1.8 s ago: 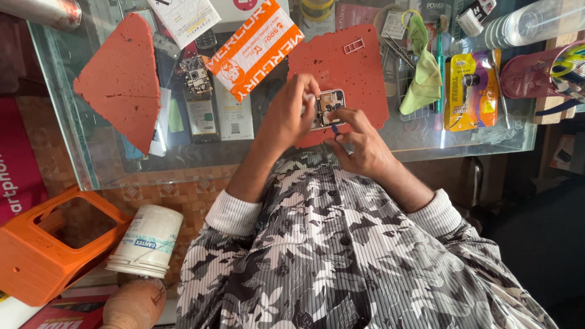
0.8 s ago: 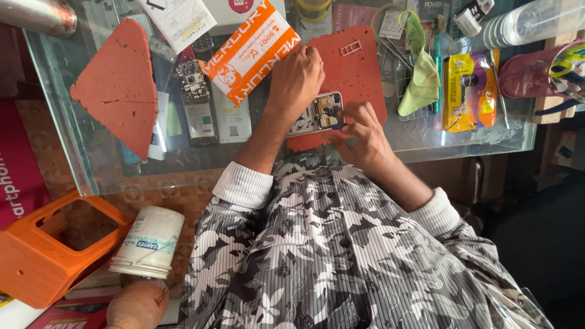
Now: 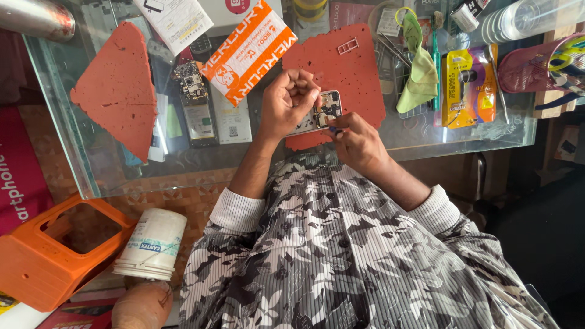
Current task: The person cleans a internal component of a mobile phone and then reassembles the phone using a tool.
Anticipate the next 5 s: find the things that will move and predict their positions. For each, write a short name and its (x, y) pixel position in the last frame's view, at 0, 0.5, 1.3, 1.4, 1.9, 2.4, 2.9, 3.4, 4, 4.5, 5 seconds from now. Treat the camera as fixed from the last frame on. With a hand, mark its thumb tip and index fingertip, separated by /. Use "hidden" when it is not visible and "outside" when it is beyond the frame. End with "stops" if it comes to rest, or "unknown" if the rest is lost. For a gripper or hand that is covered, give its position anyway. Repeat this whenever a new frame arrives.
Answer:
blue precision screwdriver: (335, 131) (365, 119) (346, 109) (343, 109) (339, 112) (343, 109) (337, 111) (333, 109) (338, 107) (337, 109) (383, 94)
left hand: (313, 92)/(310, 80) (330, 120)/(316, 99) (326, 115)/(317, 87) (321, 114)/(318, 92) (318, 119)/(318, 97) (322, 119)/(320, 98) (310, 94)/(309, 79) (301, 53)/(299, 49) (362, 48)/(356, 51) (368, 50)/(365, 50) (323, 88)/(312, 83)
right hand: (333, 130)/(344, 134) (352, 118)/(387, 122) (347, 113)/(361, 107) (345, 113)/(357, 106) (342, 116)/(351, 110) (344, 114)/(355, 106) (339, 116)/(357, 109) (333, 116)/(353, 108) (338, 110)/(348, 102) (337, 113)/(353, 105) (368, 99)/(409, 90)

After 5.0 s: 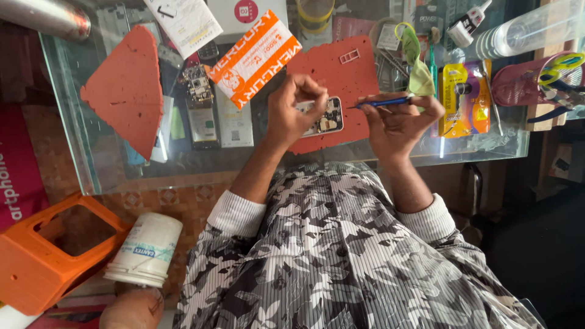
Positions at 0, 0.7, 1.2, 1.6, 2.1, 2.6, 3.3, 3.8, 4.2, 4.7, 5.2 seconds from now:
opened white mobile phone: (309, 118) (309, 118) (309, 118) (299, 117) (299, 116) (298, 116) (299, 115) (300, 114) (303, 114) (303, 117) (297, 119)
blue precision screwdriver: (384, 102) (362, 121) (339, 96) (336, 94) (332, 92) (329, 87) (335, 89) (332, 102) (386, 89) (393, 103) (400, 113)
left hand: (326, 95)/(315, 89) (327, 121)/(309, 113) (324, 102)/(318, 86) (324, 107)/(320, 87) (312, 106)/(313, 88) (306, 102)/(305, 90) (308, 101)/(307, 88) (308, 101)/(309, 88) (321, 103)/(312, 89) (318, 134)/(305, 94) (341, 130)/(341, 129)
right hand: (369, 107)/(410, 99) (347, 122)/(384, 120) (342, 100)/(354, 92) (338, 98)/(351, 86) (331, 94)/(345, 82) (326, 93)/(339, 82) (323, 89)/(336, 83) (324, 99)/(334, 91) (364, 86)/(374, 85) (389, 102)/(389, 93) (392, 113)/(390, 106)

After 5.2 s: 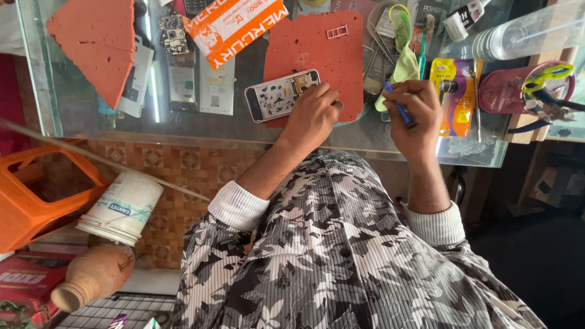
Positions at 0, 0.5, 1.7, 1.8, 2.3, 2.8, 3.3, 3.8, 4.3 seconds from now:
blue precision screwdriver: (398, 103) (378, 89) (350, 116) (351, 109) (350, 86) (348, 91) (354, 68) (347, 78) (342, 80)
left hand: (333, 113)/(333, 112) (321, 121)/(315, 112) (323, 116)/(301, 109) (330, 109)/(308, 99) (317, 100)/(329, 75) (315, 104)/(328, 77) (319, 90)/(327, 55) (318, 98)/(327, 69) (315, 100)/(324, 68)
right hand: (389, 103)/(388, 95) (368, 98)/(402, 85) (342, 120)/(370, 119) (347, 111)/(371, 114) (351, 92)/(365, 84) (347, 98)/(362, 87) (351, 76)/(370, 67) (345, 86)/(361, 75) (341, 86)/(355, 75)

